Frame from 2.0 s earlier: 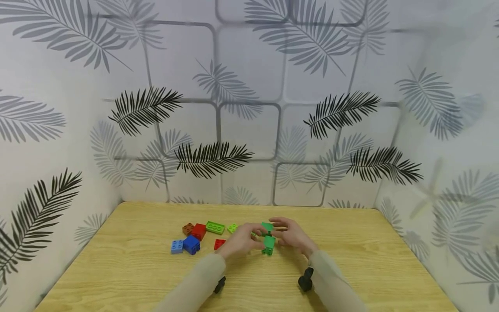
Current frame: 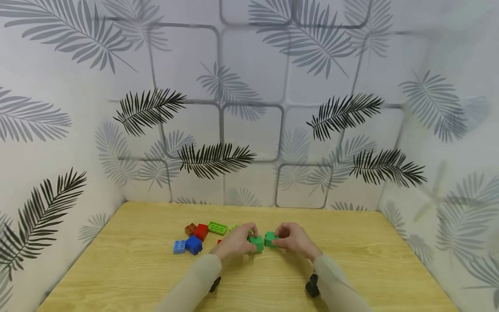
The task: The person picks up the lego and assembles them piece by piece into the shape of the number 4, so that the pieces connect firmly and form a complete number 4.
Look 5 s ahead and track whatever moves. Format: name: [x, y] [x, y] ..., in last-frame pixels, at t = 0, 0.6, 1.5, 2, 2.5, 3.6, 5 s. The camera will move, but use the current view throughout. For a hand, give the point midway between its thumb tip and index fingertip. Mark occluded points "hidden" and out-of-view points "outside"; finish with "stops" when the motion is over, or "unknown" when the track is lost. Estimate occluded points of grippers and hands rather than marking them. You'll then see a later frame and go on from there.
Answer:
green square brick: [257, 244] [258, 234] [266, 237] stops
green square brick: [271, 239] [269, 242] [266, 249] stops
left hand: [257, 236] [261, 227] [270, 228] [271, 229] [270, 230] [270, 230] [263, 227]
right hand: [272, 232] [271, 233] [266, 241] [268, 240] [266, 239] [265, 238] [264, 227]

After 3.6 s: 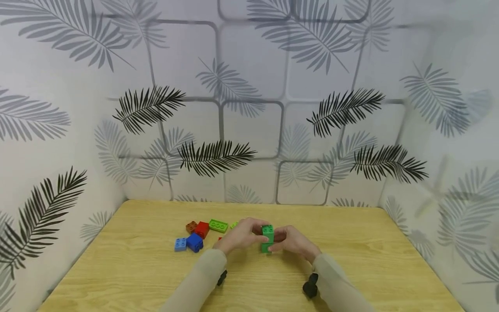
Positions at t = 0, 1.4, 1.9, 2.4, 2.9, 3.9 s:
long lime green plate: hidden hidden [249, 235] [248, 236] [249, 242] [261, 226]
left hand: [271, 227] [263, 224] [252, 224] [249, 233] [249, 238] [263, 218]
right hand: [266, 236] [265, 225] stops

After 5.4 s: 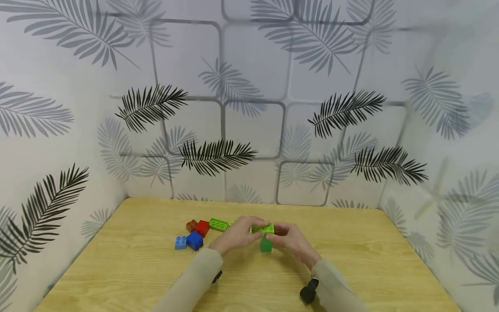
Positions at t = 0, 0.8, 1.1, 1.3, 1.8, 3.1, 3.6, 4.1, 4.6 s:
long lime green plate: [219, 224] [219, 224] [219, 224] [219, 224] [219, 224] [222, 225] [225, 217] [228, 217] [229, 216]
left hand: [267, 222] [267, 223] [267, 223] [264, 223] [244, 224] [226, 221] [232, 215] [235, 210] [235, 204]

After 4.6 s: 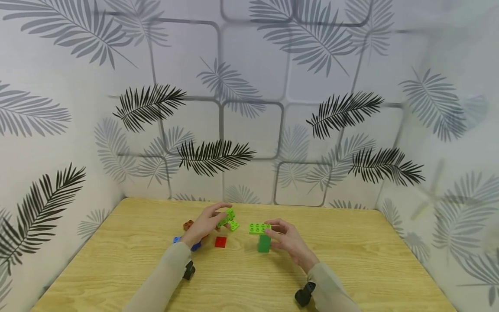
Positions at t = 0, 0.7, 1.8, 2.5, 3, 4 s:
long lime green plate: [227, 217] [235, 219] [249, 224] stops
left hand: [233, 205] [242, 206] [259, 219] [260, 218] [259, 218] [248, 216]

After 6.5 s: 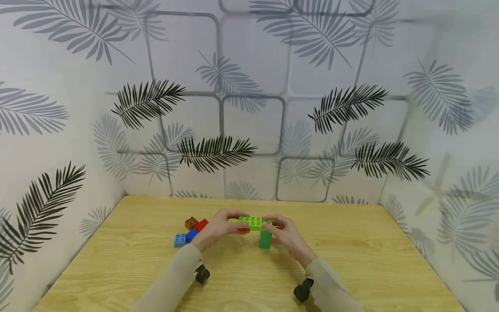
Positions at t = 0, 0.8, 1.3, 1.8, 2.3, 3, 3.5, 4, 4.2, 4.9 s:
small lime green square plate: [233, 220] [233, 220] [233, 220] [233, 220] [233, 220] [233, 220] [233, 226] [235, 230] [234, 224] [238, 211]
left hand: [251, 215] [250, 214] [251, 213] [250, 212] [244, 207] [236, 213] [237, 222] [236, 226] [237, 219] [243, 204]

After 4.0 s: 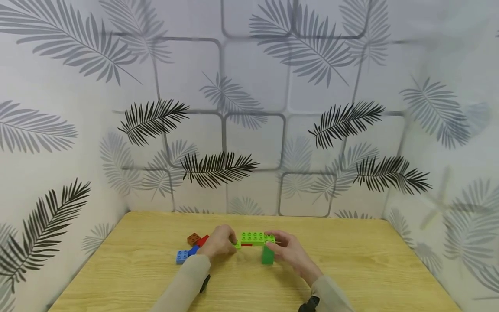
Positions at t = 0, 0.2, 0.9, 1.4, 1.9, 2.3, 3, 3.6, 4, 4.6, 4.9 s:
small lime green square plate: [237, 244] [236, 239] [241, 225] [248, 222] [263, 228] [267, 232] stops
left hand: [238, 240] [240, 234] [245, 218] [252, 216] [265, 223] [269, 226] [271, 229] stops

